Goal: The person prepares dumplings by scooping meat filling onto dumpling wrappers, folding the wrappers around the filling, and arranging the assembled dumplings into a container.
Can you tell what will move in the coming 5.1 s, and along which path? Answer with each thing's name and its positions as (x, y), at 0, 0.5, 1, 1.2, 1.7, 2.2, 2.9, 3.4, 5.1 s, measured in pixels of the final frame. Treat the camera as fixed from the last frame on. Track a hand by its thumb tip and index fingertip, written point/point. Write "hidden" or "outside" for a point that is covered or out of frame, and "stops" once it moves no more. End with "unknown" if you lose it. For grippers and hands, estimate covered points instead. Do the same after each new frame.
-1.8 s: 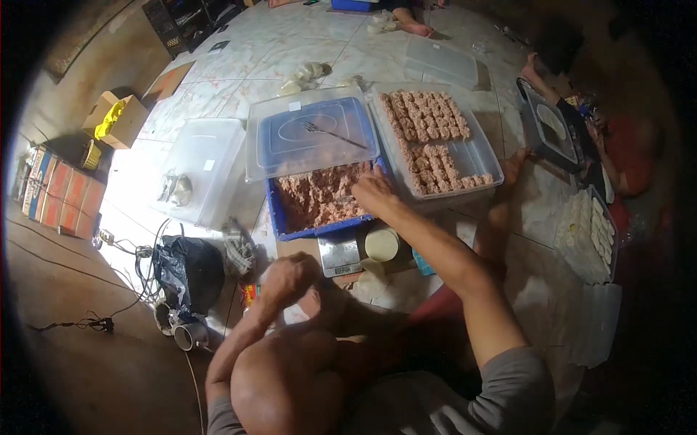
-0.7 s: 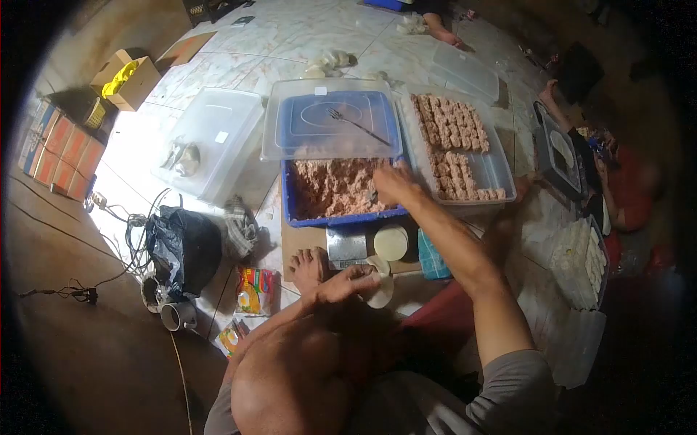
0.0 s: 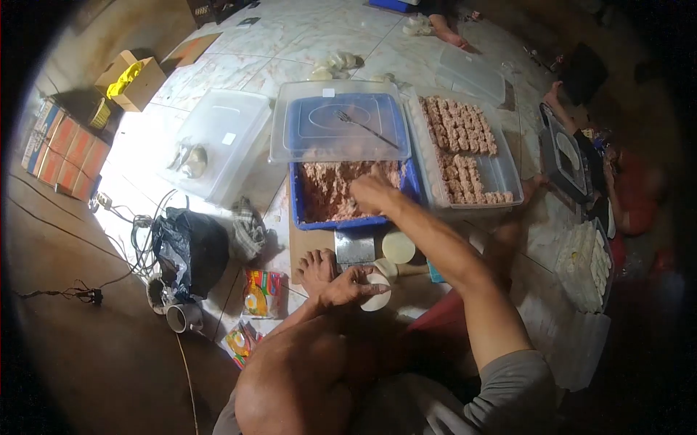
metal fork: (381, 194) (381, 191) (361, 210) (354, 217) (363, 220) (349, 239) (368, 212) (339, 210) (368, 225)
round dumpling wrapper: (375, 294) (361, 220) (343, 220) (351, 212) (362, 219) (333, 237) (333, 233) (333, 263) (399, 260)
left hand: (386, 287)/(384, 282) (308, 199)/(354, 199) (293, 192)/(330, 187) (296, 192)/(325, 193) (297, 192)/(347, 195) (288, 213)/(335, 212) (284, 207)/(339, 207) (303, 241)/(339, 250) (345, 237)/(365, 228)
right hand: (367, 198)/(365, 199) (392, 198)/(388, 191) (367, 231)/(368, 219) (377, 235)/(375, 215) (386, 236)/(377, 229) (377, 244)/(369, 242) (395, 225)/(388, 216) (364, 210)/(357, 205) (367, 258)/(365, 243)

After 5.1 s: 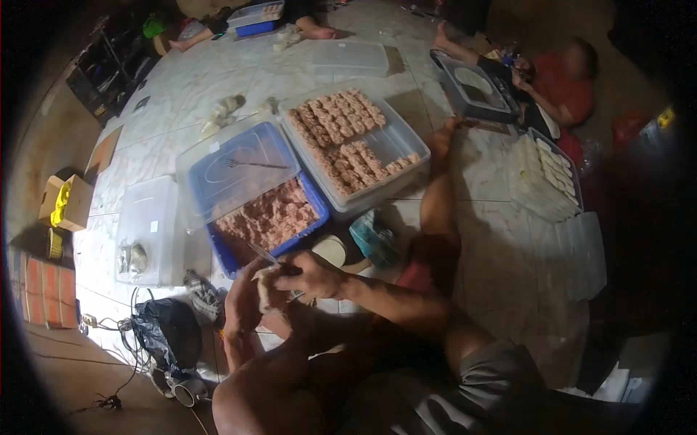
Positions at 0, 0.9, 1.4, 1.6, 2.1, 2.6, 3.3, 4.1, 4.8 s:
metal fork: (266, 257) (301, 277) (299, 281) (303, 269) (297, 263) (274, 269) (286, 258) (289, 260) (293, 267)
round dumpling wrapper: (267, 285) (260, 269) (252, 267) (256, 260) (246, 276) (271, 272) (267, 271) (272, 262) (276, 270)
left hand: (249, 276)/(267, 259) (275, 263)/(259, 259) (281, 272)/(255, 256) (286, 274)/(264, 257) (273, 279)/(255, 265) (287, 282)/(269, 257) (286, 274)/(272, 257) (291, 264)/(277, 254) (290, 271)/(280, 263)
right hand: (275, 285)/(274, 272) (304, 279)/(300, 279) (303, 285)/(297, 285) (308, 276)/(301, 274) (309, 277)/(300, 274) (305, 265)/(294, 263) (308, 267)/(307, 264) (310, 268)/(313, 269) (314, 269)/(317, 268)

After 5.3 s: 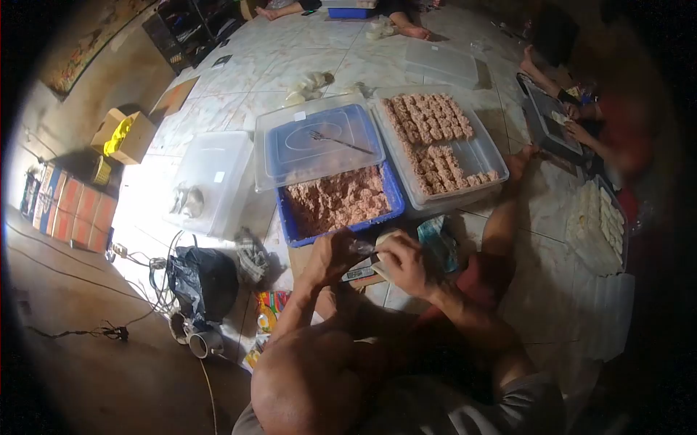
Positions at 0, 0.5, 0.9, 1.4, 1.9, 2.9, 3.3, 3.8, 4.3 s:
metal fork: (364, 249) (350, 247) (347, 213) (376, 199) (376, 199) (342, 200) (342, 202) (350, 204) (359, 205)
round dumpling wrapper: (353, 248) (337, 243) (324, 231) (428, 171) (485, 168) stops
round dumpling wrapper: (384, 271) (384, 271) (384, 271) (384, 271) (384, 271) (368, 260) (384, 275) (377, 274) (375, 284)
left hand: (362, 259)/(353, 244) (355, 248)/(342, 234) (348, 245)/(335, 221) (362, 258)/(353, 248) (378, 269)/(371, 266) (373, 272)/(374, 265) (378, 277)/(378, 274) (375, 284)/(372, 272) (372, 285)/(371, 273)
right hand: (386, 251)/(385, 249) (371, 250)/(372, 248) (363, 227)/(362, 221) (419, 180)/(417, 166) (489, 166)/(479, 167) (368, 201)/(370, 198) (363, 200)/(364, 197) (380, 199)/(383, 199) (370, 194)/(371, 197)

